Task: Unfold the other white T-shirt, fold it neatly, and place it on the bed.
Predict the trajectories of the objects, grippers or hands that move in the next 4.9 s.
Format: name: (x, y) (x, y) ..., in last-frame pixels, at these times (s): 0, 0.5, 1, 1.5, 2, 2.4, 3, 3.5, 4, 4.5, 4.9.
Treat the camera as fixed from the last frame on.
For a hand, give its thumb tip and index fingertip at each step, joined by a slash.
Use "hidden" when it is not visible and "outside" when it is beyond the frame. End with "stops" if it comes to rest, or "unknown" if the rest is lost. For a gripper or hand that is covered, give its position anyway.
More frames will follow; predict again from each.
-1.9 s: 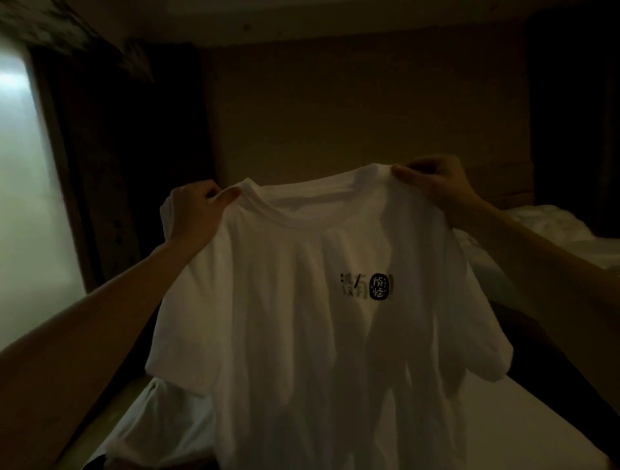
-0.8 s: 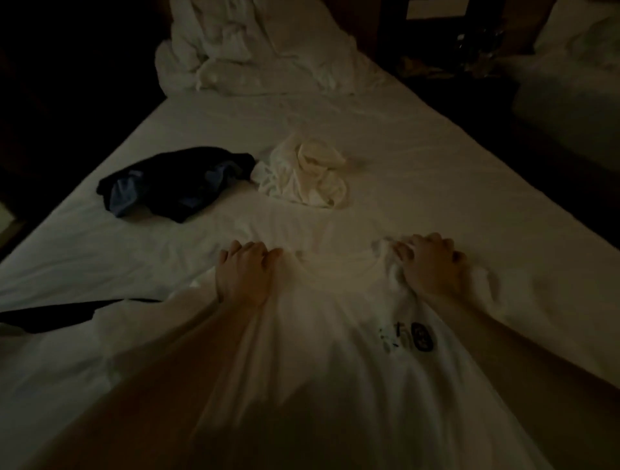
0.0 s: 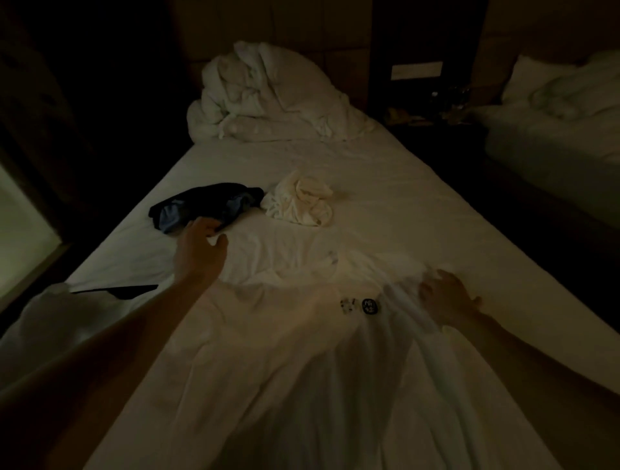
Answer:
white T-shirt with black chest logo: (315, 363) (315, 359) (328, 353) (319, 376) (329, 469) outside outside outside outside outside (329, 435)
left hand: (224, 237)/(217, 228) (205, 294)/(162, 291) (278, 240)/(255, 225) (282, 280)/(281, 284) outside/(232, 455) outside/(226, 455) outside outside outside outside outside
right hand: (417, 286)/(420, 289) (442, 296)/(458, 297) (432, 263)/(437, 257) (329, 293)/(332, 278) (415, 429)/(438, 396) outside outside outside outside outside (433, 436)/outside

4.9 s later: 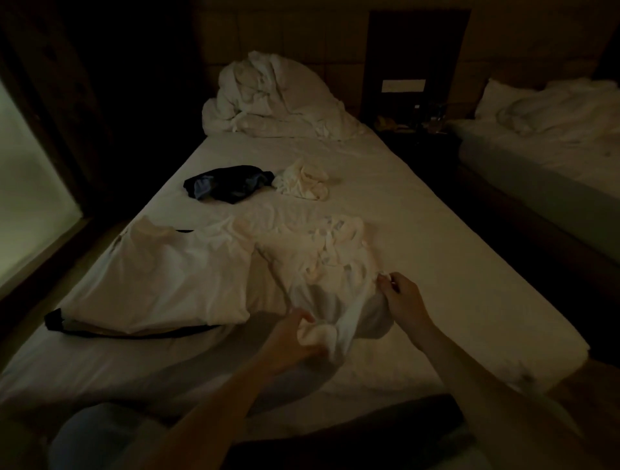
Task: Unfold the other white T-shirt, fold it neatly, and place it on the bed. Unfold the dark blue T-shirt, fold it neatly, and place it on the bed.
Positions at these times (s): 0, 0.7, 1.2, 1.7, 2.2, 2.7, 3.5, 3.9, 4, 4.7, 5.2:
white T-shirt with black chest logo: (327, 279) (325, 268) (327, 276) (328, 225) (322, 242) (183, 262) (208, 294) (206, 299) (202, 298) (169, 270) (169, 270)
left hand: (324, 345)/(313, 324) (264, 226)/(266, 232) (271, 227)/(266, 235) (270, 187)/(268, 195) (230, 171)/(232, 170) (52, 168)/(55, 173) (139, 221)/(141, 222) (139, 222)/(139, 218) (142, 217)/(142, 206) (256, 209)/(247, 191) (236, 200)/(229, 187)
right hand: (380, 275)/(385, 295) (346, 201)/(352, 210) (335, 215)/(347, 216) (370, 174)/(376, 172) (387, 162)/(391, 144) (236, 188)/(239, 182) (234, 217)/(240, 213) (235, 216)/(238, 213) (235, 211)/(241, 208) (305, 203)/(310, 182) (273, 190)/(274, 174)

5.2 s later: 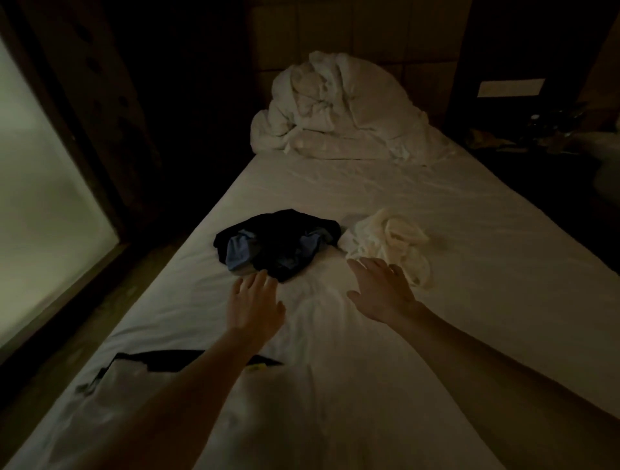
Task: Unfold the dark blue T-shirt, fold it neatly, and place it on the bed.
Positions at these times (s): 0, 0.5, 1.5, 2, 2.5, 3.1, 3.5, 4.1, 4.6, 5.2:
dark blue T-shirt: (244, 249) (276, 251) outside outside outside outside outside outside outside outside
black T-shirt: (278, 239) (276, 231) (403, 413) (407, 394) (381, 355) (388, 374) (397, 325) (395, 343) stops
left hand: (285, 300)/(276, 274) (252, 263)/(250, 249) outside/(423, 443) (394, 467)/(371, 413) (365, 353)/(351, 299) (400, 391)/(369, 387) (404, 322)/(381, 296) (461, 426)/(462, 407) (462, 455)/outside outside
right hand: (350, 289)/(352, 255) (323, 273)/(322, 252) outside outside outside/(511, 422) (496, 459)/(477, 388) outside outside/(578, 384) outside outside

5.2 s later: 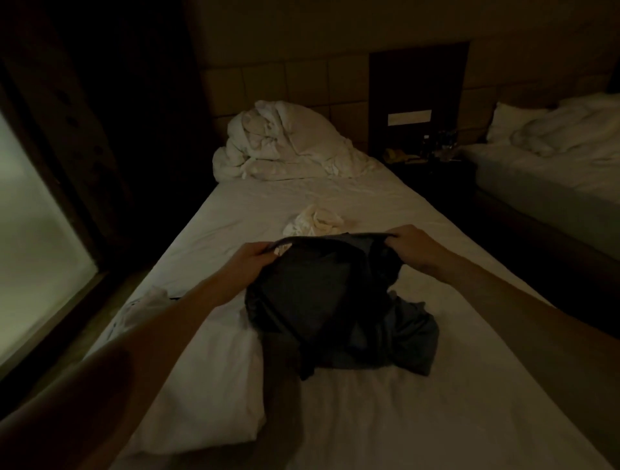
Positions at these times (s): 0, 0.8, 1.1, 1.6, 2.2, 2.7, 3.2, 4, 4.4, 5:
dark blue T-shirt: (334, 305) (360, 281) (398, 288) (430, 364) (369, 299) (352, 339) (369, 345) (381, 355) (377, 400) (382, 414)
left hand: (280, 252)/(289, 254) (248, 233)/(253, 228) (244, 167)/(253, 168) outside (310, 198)/(305, 197) (315, 262)/(310, 259) (274, 288)/(260, 282) (326, 276)/(326, 272) (329, 373)/(315, 357) outside/(315, 456)
right hand: (383, 239)/(384, 256) (439, 191)/(432, 194) (537, 133)/(531, 135) outside (399, 177)/(404, 182) (383, 275)/(386, 271) (429, 301)/(445, 296) (388, 275)/(389, 262) (388, 320)/(381, 305) (472, 469)/(480, 457)

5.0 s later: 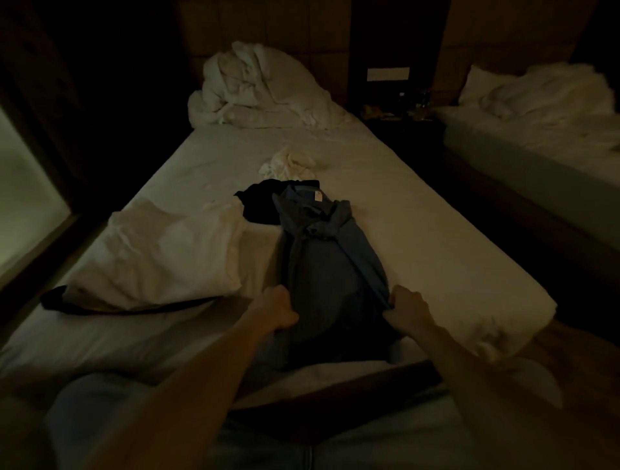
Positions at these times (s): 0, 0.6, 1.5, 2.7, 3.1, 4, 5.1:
dark blue T-shirt: (329, 281) (329, 277) (321, 237) (318, 222) (319, 202) (211, 212) (175, 265)
left hand: (293, 318)/(278, 310) (289, 359)/(310, 320) (276, 242)/(281, 245) (279, 184)/(278, 188) (267, 169)/(268, 170) (108, 116)/(112, 108) (132, 209)/(134, 205)
right hand: (389, 313)/(395, 305) (374, 343)/(388, 321) (374, 252)/(372, 250) (342, 184)/(344, 181) (364, 168)/(368, 161) (289, 115)/(283, 112) (216, 202)/(218, 201)

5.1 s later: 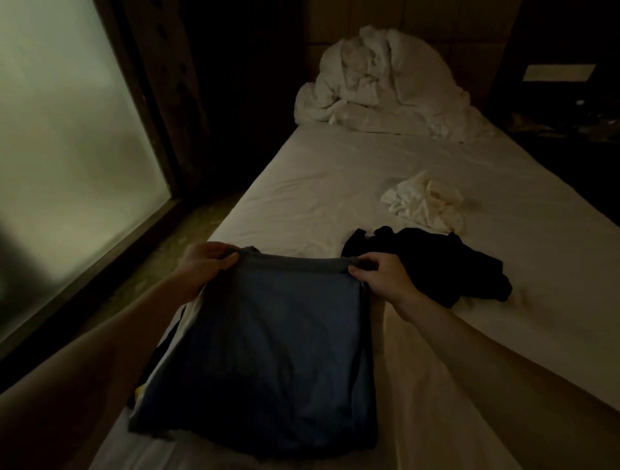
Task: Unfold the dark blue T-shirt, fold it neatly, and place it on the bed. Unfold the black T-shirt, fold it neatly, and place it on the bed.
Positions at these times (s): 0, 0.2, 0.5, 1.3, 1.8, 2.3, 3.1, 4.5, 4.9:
dark blue T-shirt: (276, 349) (274, 353) (261, 317) stops
black T-shirt: (436, 262) (436, 262) (436, 262) (417, 261) (467, 259) (540, 342) (610, 410) (509, 386) outside
left hand: (236, 259)/(239, 252) (242, 261)/(240, 254) (287, 259)/(284, 239) (430, 302)/(413, 260) (399, 234)/(406, 254) (575, 277)/(565, 241) outside/(567, 326) (438, 298)/(452, 299) (568, 340)/(568, 290)
right hand: (348, 267)/(350, 263) (353, 272)/(356, 266) (400, 278)/(405, 264) (473, 278)/(475, 259) (541, 227)/(525, 233) outside/(604, 230) (604, 284)/(581, 294) (604, 286)/outside outside

